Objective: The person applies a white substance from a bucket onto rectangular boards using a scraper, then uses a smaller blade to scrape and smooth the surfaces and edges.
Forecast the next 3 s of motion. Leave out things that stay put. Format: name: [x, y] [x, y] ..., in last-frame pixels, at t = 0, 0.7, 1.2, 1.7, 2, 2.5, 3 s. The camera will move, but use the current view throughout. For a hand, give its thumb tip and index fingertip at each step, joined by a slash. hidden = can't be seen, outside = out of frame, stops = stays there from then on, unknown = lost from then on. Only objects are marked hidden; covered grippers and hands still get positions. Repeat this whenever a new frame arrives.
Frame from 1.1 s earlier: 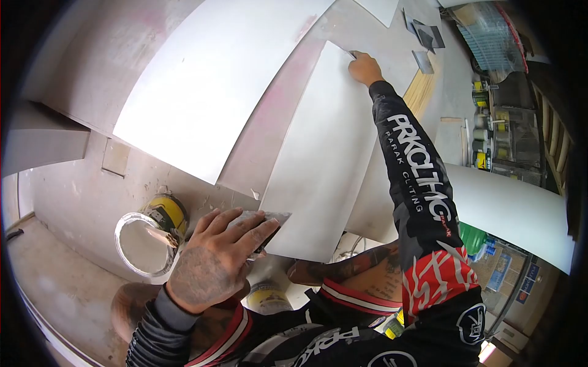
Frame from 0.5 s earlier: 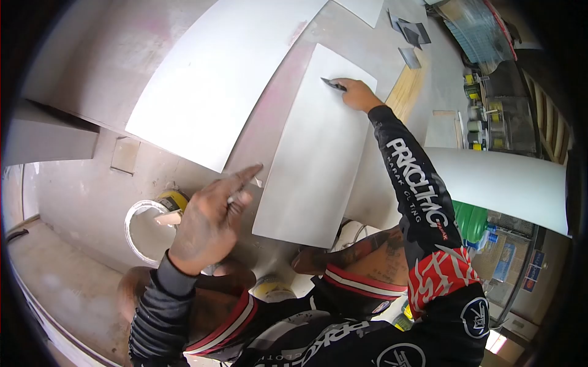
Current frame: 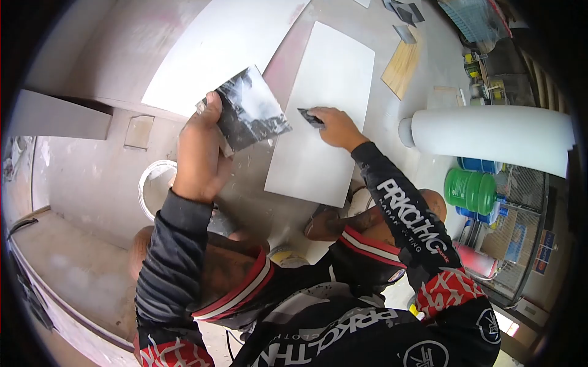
wide metal scraper: [248, 110] [261, 127] [301, 173] [312, 140] [284, 152] [280, 159] [286, 155]
small dark scraper blade: [311, 117] [294, 205] [336, 193] [369, 154] [362, 43] [357, 42] [341, 30]
left hand: [214, 94]/[236, 97] [236, 110]/[249, 104] [284, 156]/[296, 153] [290, 173]/[323, 148] [273, 178]/[295, 147] [273, 184]/[290, 153] [280, 179]/[293, 151]
right hand: [324, 127]/[311, 112] [301, 221]/[291, 205] [339, 202]/[332, 181] [366, 149]/[361, 139] [369, 49]/[366, 44] [356, 50]/[353, 41] [342, 36]/[339, 31]

